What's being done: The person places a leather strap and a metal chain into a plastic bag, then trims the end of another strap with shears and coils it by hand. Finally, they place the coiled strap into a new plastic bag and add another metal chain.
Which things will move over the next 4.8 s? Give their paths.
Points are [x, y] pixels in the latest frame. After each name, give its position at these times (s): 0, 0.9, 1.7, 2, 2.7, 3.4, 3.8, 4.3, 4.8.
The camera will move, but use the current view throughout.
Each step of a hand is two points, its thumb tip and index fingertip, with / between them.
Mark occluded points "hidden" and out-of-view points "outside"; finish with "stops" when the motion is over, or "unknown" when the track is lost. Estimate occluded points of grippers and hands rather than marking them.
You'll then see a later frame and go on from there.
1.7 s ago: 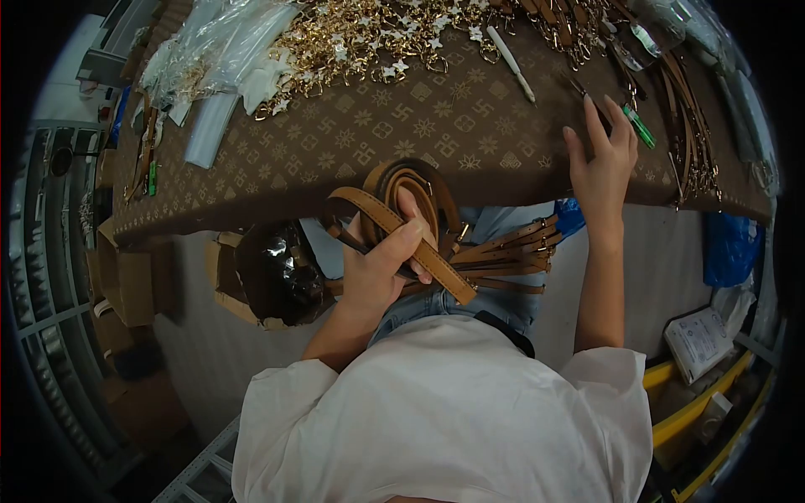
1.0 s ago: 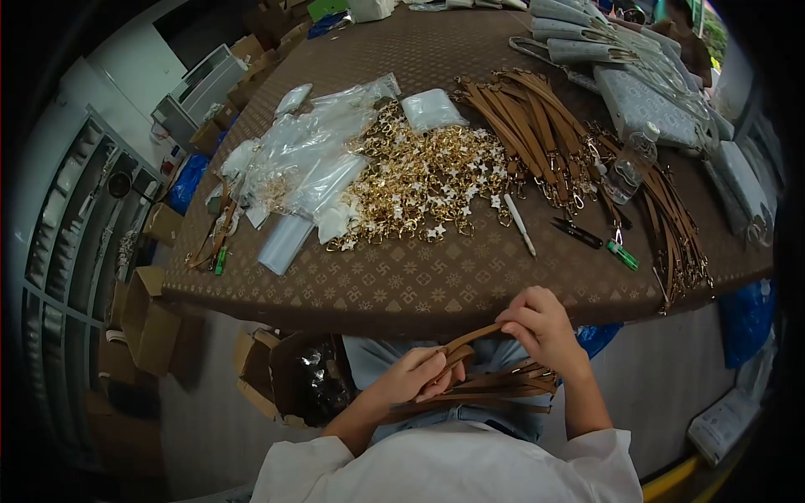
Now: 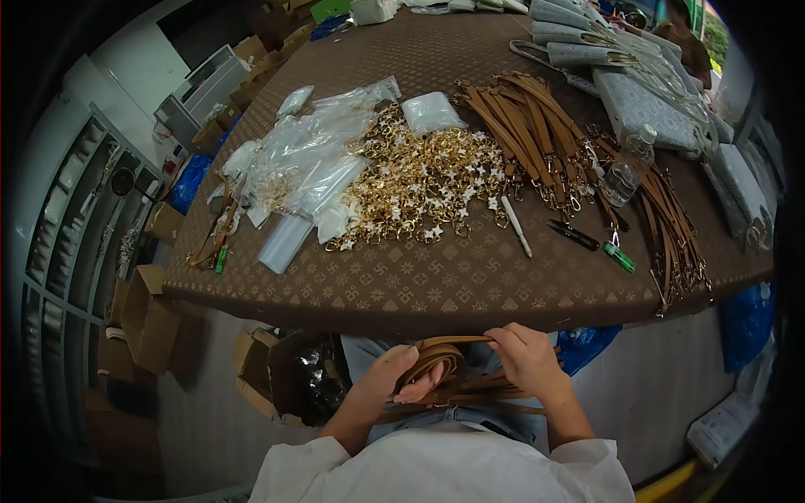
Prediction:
brown leather strap coil: [434, 362] [429, 357] [439, 344] [441, 336] [446, 343] [431, 344] [425, 340] [426, 337] [449, 354]
left hand: [414, 346]/[436, 380] [412, 362]/[424, 372] [453, 352]/[452, 351] [452, 336]/[452, 337] [445, 348]/[450, 354] [391, 322]/[430, 344] [384, 326]/[420, 333] [395, 326]/[421, 338] [428, 347]/[453, 366]
right hand: [494, 344]/[491, 335] [482, 364]/[477, 360] [468, 356]/[457, 376] [472, 369]/[450, 370] [505, 328]/[499, 313] [465, 339]/[453, 334] [454, 345]/[443, 337] [462, 342]/[453, 331] [496, 301]/[494, 296]

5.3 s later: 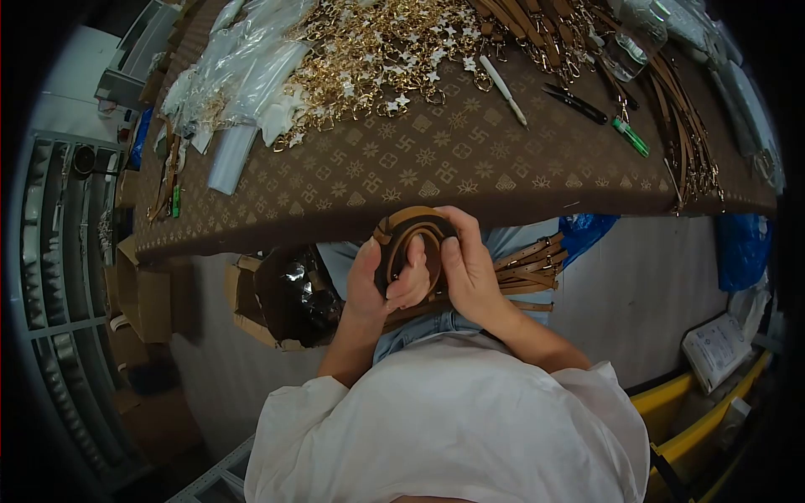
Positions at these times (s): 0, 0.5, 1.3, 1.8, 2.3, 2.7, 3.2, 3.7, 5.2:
brown leather strap coil: [416, 253] [411, 240] [454, 231] [408, 253] [409, 238] [419, 248] [443, 213] [384, 225] [349, 165]
clear plastic zip bag: hidden hidden [231, 154] [317, 146] [378, 151] [404, 146] [399, 166] [327, 198] [357, 171]
left hand: [356, 237]/[412, 263] [351, 229]/[413, 239] [216, 159]/[215, 158] [349, 175]/[344, 166] [400, 186]/[399, 182] [387, 156]/[388, 151] [458, 244]/[466, 233] [357, 215]/[364, 198] [375, 195]/[373, 190]
right hand: [449, 246]/[443, 205] [394, 307]/[433, 194] [433, 282]/[462, 194] [428, 281]/[420, 210] [439, 268]/[420, 208] [431, 284]/[441, 207] [444, 257]/[483, 180] [417, 273]/[437, 190] [402, 167]/[412, 162]

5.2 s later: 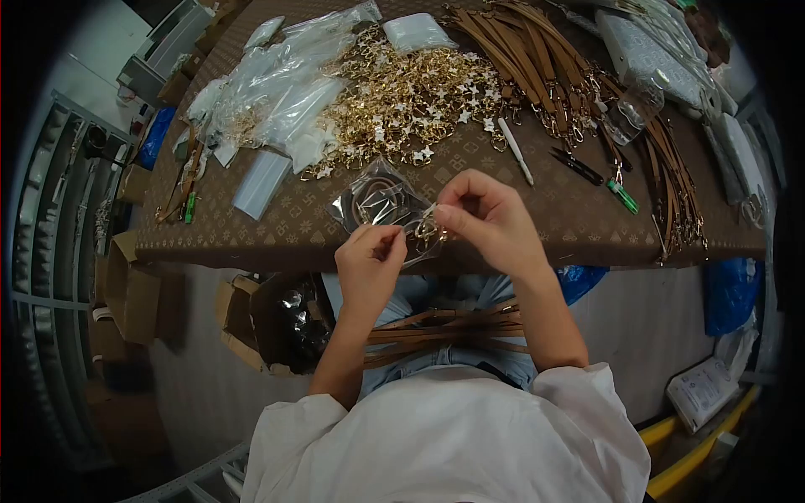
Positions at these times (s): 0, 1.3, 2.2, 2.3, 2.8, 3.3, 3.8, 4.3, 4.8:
brown leather strap coil: [380, 205] [440, 287] [468, 326] [471, 331] [452, 339] [431, 346] [414, 351] [282, 325] hidden
clear plastic zip bag: [386, 211] [441, 285] [470, 331] [471, 326] [448, 337] [425, 338] [413, 356] [280, 323] hidden
gold chain with star charms: [428, 229] [448, 297] [472, 328] [475, 331] [456, 338] [434, 349] [416, 358] hidden hidden
left hand: [400, 235]/[399, 230] [367, 281]/[391, 265] [477, 282]/[467, 270] [479, 279]/[470, 267] [462, 291]/[456, 279] [431, 300]/[427, 291] [369, 382]/[367, 381] [279, 346]/[276, 342] [411, 354]/[422, 322]
right hand: [437, 214]/[444, 210] [485, 288]/[495, 278] [471, 313]/[488, 313] [479, 313]/[494, 312] [479, 319]/[491, 315] [428, 340]/[437, 334] [453, 374]/[467, 367] [479, 354]/[478, 304] [479, 345]/[483, 314]

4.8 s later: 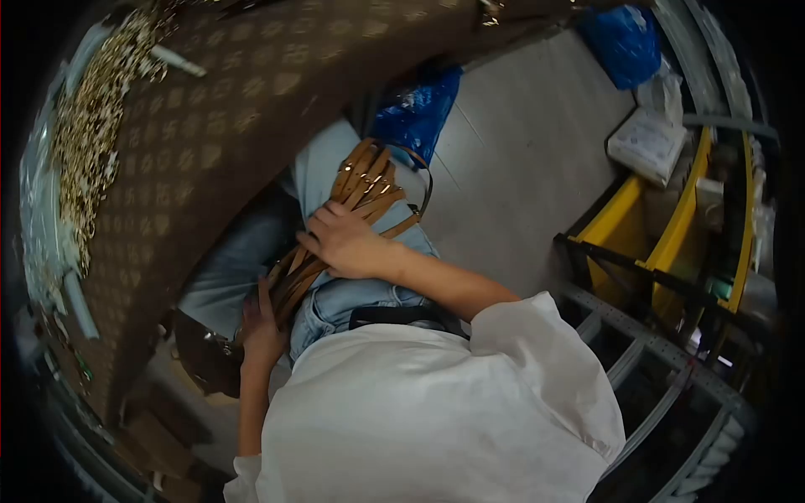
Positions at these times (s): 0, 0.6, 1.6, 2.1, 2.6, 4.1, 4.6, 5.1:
black thread shears: [263, 1] [263, 1] [263, 1] [263, 1] [263, 1] [263, 1] [248, 16] [169, 287]
long brown leather strap with buckle: [415, 218] [424, 214] [405, 196] [494, 153] [367, 221] [178, 294] [154, 282] [164, 270]
left hand: [286, 319]/[268, 284] [284, 301]/[268, 278] [228, 309]/[214, 299] [264, 352]/[241, 336] [277, 343]/[286, 328] [150, 318]/[161, 298] [135, 322]/[146, 293] [156, 327]/[146, 287]
right hand: [329, 266]/[302, 235] [420, 158]/[424, 156] [424, 147]/[421, 146] [542, 114]/[532, 96] [542, 48]/outside [193, 333]/[200, 325] [241, 30]/[250, 15] [169, 301]/[135, 278]

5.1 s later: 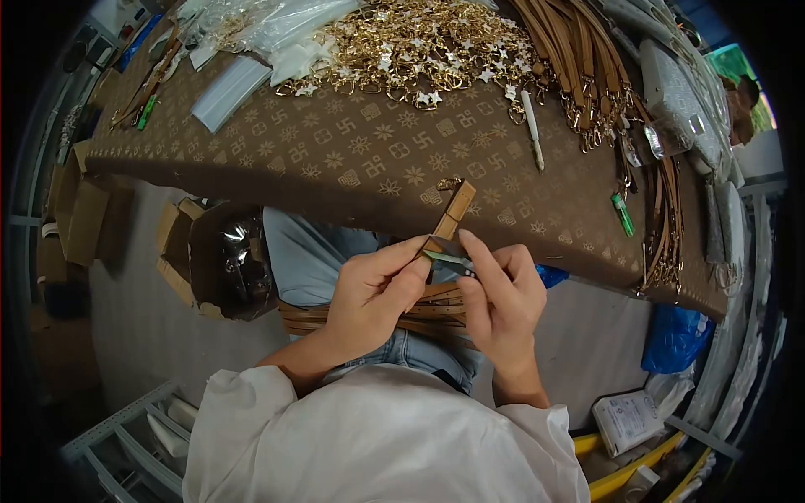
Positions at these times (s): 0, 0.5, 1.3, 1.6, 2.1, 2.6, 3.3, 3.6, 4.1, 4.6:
black thread shears: [453, 260] [458, 263] [469, 262] [470, 262] [507, 249] [502, 246] [469, 281] [498, 268] [585, 163] [585, 163]
long brown leather strap with buckle: [436, 235] [439, 239] [450, 239] [451, 241] [473, 261] [453, 245] [453, 252] [458, 244] [434, 234] [568, 298]
left hand: [421, 267]/[441, 237] [422, 268]/[441, 235] [428, 272]/[446, 231] [429, 270]/[446, 232] [442, 282]/[475, 290] [429, 268]/[457, 260] [430, 271]/[459, 263] [434, 267]/[463, 262] [444, 230]/[461, 249] [526, 43]/[529, 54]
right hand: [461, 274]/[470, 236] [461, 280]/[471, 244] [472, 278]/[485, 240] [475, 275]/[488, 241] [483, 259]/[467, 244] [497, 258]/[505, 225] [474, 295]/[490, 266] [501, 276]/[520, 247] [454, 278]/[440, 298] [584, 325]/[571, 336]

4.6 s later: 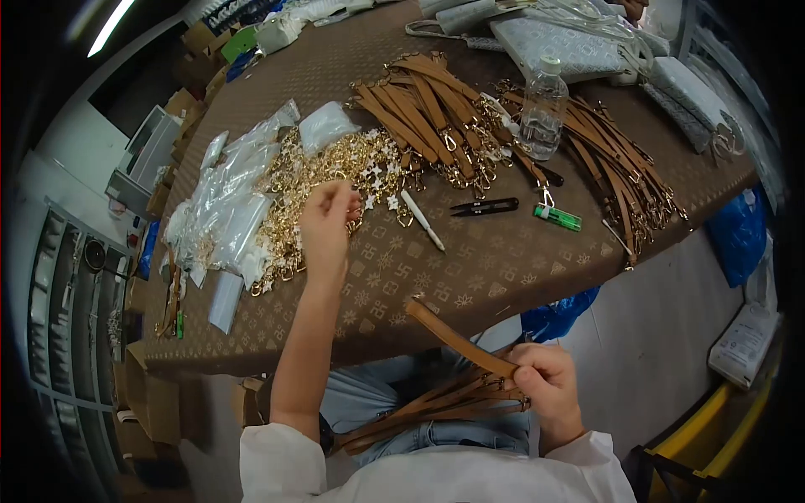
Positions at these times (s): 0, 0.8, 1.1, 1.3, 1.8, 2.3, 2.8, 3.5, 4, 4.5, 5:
long brown leather strap with buckle: [478, 356] [473, 360] [484, 356] [416, 371] [298, 363] [272, 406] [345, 414] [386, 428] [375, 385] [388, 372] [417, 380]
short brown leather strap with clasps: hidden [397, 125] [346, 144] [319, 231] [308, 327] [279, 371] [327, 400] [352, 396] [373, 391] [345, 350] [413, 377]
left hand: [337, 184]/[350, 185] [429, 158]/[406, 165] [334, 167]/[350, 169] [300, 292]/[316, 285] [279, 390]/[307, 397] [270, 439]/[300, 454] [319, 390]/[320, 368] [382, 425]/[382, 444] [336, 361]/[371, 396] [328, 371]/[372, 320] [447, 411]/[432, 389]
right hand: [508, 372]/[506, 384] [493, 371]/[495, 373] [500, 368]/[503, 366] [437, 376]/[443, 366] [299, 363]/[297, 342] [273, 387]/[259, 376] [363, 437]/[367, 443] [393, 441]/[384, 416] [394, 379]/[392, 359] [432, 432]/[442, 426] [427, 402]/[455, 392]

